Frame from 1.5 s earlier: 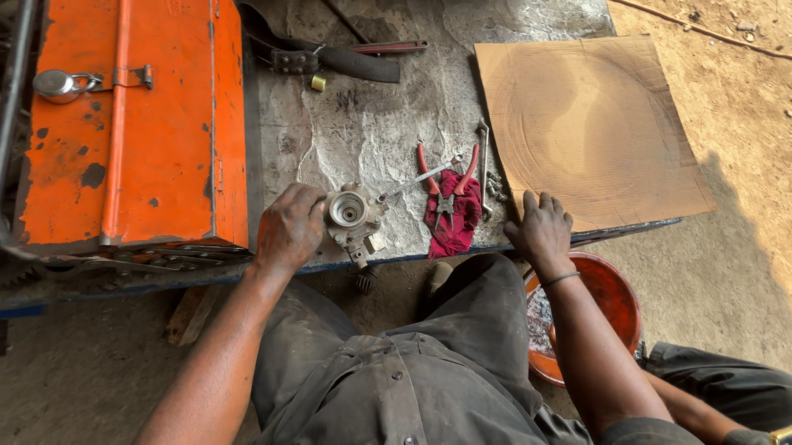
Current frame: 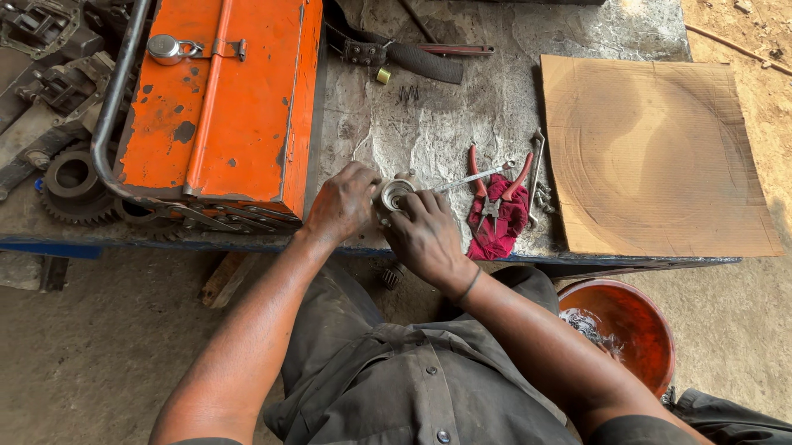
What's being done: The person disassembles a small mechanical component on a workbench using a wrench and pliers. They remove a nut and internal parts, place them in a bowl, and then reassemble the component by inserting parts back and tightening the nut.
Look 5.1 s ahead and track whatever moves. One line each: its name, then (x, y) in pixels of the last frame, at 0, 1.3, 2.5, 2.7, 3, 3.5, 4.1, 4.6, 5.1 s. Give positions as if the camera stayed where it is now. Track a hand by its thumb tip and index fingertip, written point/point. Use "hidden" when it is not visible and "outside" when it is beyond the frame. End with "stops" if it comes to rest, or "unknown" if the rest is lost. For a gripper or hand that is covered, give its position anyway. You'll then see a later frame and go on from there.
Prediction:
metal valve cover with round opening: (396, 198) (412, 199) (403, 201) stops
left hand: (375, 186)/(376, 179) (396, 221)/(392, 217) (386, 224)/(382, 223) (394, 228)/(381, 223) (383, 226)/(383, 221) stops
right hand: (386, 230)/(385, 211) (426, 219)/(444, 216) (431, 220)/(432, 215) (427, 220)/(432, 215) (431, 221)/(432, 217) stops

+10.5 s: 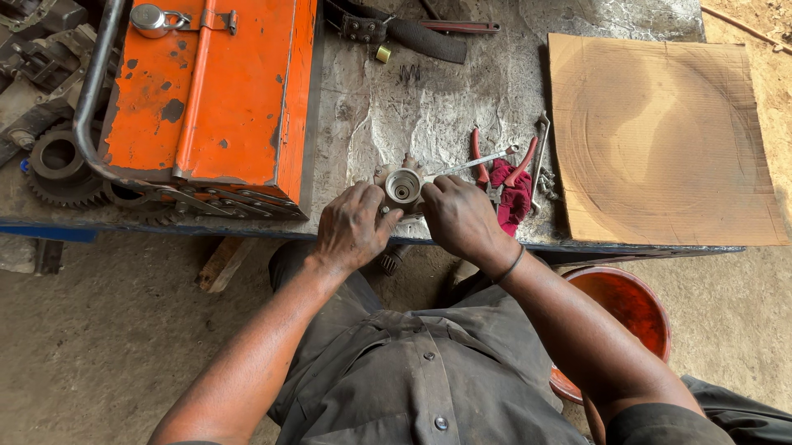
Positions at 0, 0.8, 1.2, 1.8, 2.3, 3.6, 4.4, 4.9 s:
metal valve cover with round opening: (402, 188) (401, 186) (403, 186) (404, 187) (404, 187) (430, 182) (421, 192) (436, 166)
square metal valve body: hidden hidden hidden (404, 213) (404, 213) (412, 189) (404, 195) (414, 192)
left hand: (396, 214)/(381, 204) (398, 216)/(381, 202) (394, 215)/(383, 203) (385, 190)/(378, 173) (381, 173)/(373, 162) (444, 218)/(423, 159) (441, 223)/(421, 170) (435, 225)/(399, 164)
right hand: (419, 207)/(433, 200) (421, 205)/(431, 199) (429, 208)/(426, 197) (424, 191)/(433, 184) (414, 167)/(422, 155) (419, 210)/(426, 149) (412, 218)/(412, 156) (424, 200)/(421, 125)

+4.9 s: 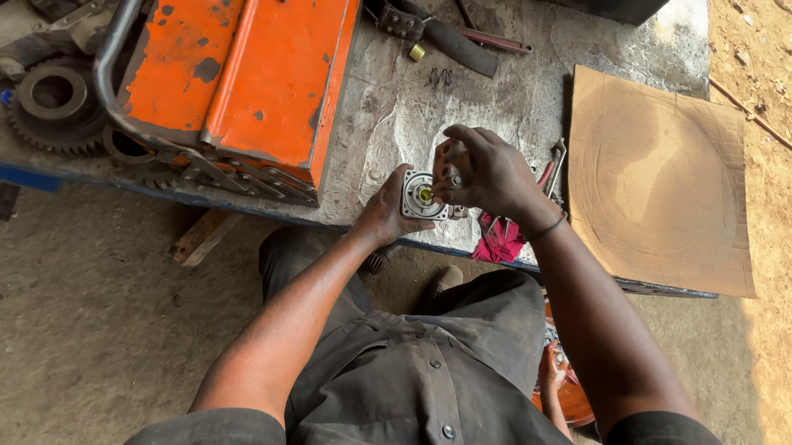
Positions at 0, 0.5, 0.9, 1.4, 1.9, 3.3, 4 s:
metal valve cover with round opening: (454, 173) (487, 214) (439, 269) (446, 266) (437, 261) (429, 242) (437, 258)
long steel bolts: hidden hidden hidden (477, 249) (482, 252) (487, 272) (467, 242)
left hand: (435, 231)/(408, 164) (418, 231)/(394, 182) (424, 225)/(459, 243) (419, 220)/(465, 242) (410, 214)/(459, 239) (403, 206)/(434, 218) (419, 223)/(440, 235)
right hand: (436, 205)/(446, 130) (468, 243)/(490, 175) (429, 294)/(449, 217) (478, 270)/(489, 233) (490, 261)/(493, 250) (502, 254)/(507, 263) (478, 247)/(482, 242)

